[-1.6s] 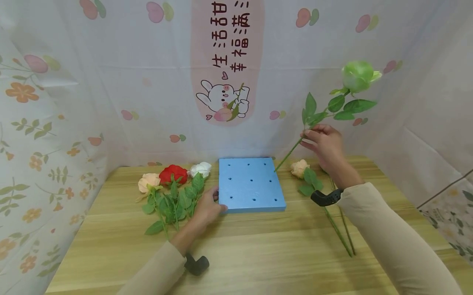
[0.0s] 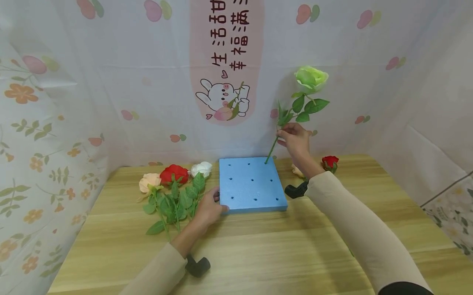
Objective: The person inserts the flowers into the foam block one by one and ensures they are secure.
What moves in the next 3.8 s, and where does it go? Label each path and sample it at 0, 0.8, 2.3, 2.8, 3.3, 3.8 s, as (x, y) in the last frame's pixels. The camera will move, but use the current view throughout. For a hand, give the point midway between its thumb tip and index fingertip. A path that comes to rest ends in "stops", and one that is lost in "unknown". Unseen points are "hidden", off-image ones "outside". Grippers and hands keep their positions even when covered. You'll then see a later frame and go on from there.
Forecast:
small red rose with bare stem: (331, 166) (331, 166) (331, 166) (331, 166) (331, 166) (338, 195)
right hand: (283, 129) (287, 129) (327, 150) (342, 164) unknown

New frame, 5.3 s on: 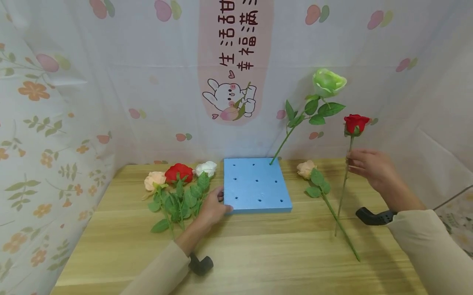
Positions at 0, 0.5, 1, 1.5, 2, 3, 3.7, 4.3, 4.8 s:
small red rose with bare stem: (349, 160) (336, 149) (316, 144) (289, 130) (273, 123) (264, 124) (262, 124) (264, 127) (265, 130)
right hand: (350, 154) (340, 146) (319, 140) (292, 127) (277, 116) (267, 117) (264, 120) (263, 126) (262, 132)

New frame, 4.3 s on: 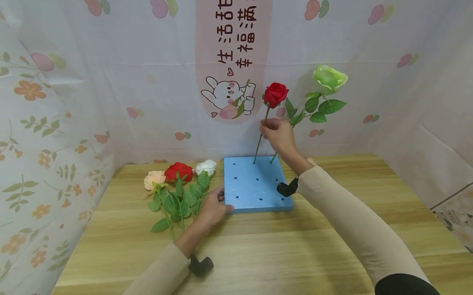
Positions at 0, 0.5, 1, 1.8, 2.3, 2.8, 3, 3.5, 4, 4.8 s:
right hand: (263, 124) (261, 130) (259, 130) (258, 123) (260, 123) (261, 125) (263, 126) (274, 132) (292, 143) (314, 165)

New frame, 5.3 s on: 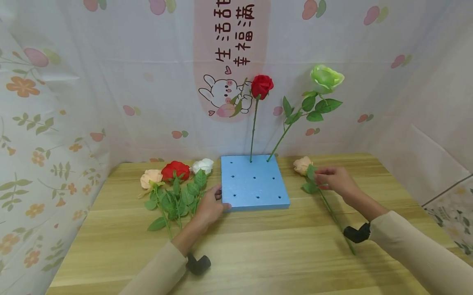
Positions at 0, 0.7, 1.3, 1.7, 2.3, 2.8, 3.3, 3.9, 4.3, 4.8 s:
peach rose with leafy stem: (320, 191) (320, 191) (319, 193) (319, 193) (321, 189) (319, 183) (311, 175) (278, 156) (258, 141) (245, 128)
right hand: (318, 174) (329, 190) (325, 197) (323, 198) (324, 190) (321, 186) (313, 182) (280, 162) (262, 148) (249, 134)

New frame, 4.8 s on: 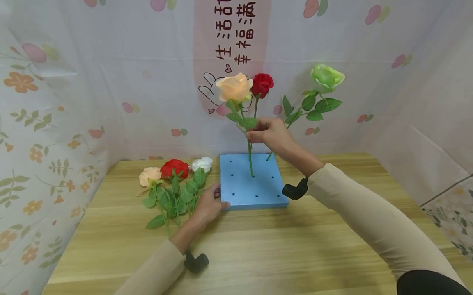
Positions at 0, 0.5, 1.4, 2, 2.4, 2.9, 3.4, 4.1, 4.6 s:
peach rose with leafy stem: (245, 127) (235, 120) (226, 120) (225, 125) stops
right hand: (249, 133) (236, 126) (229, 125) (228, 130) (229, 129) (234, 133) (253, 150) (286, 166) (287, 178)

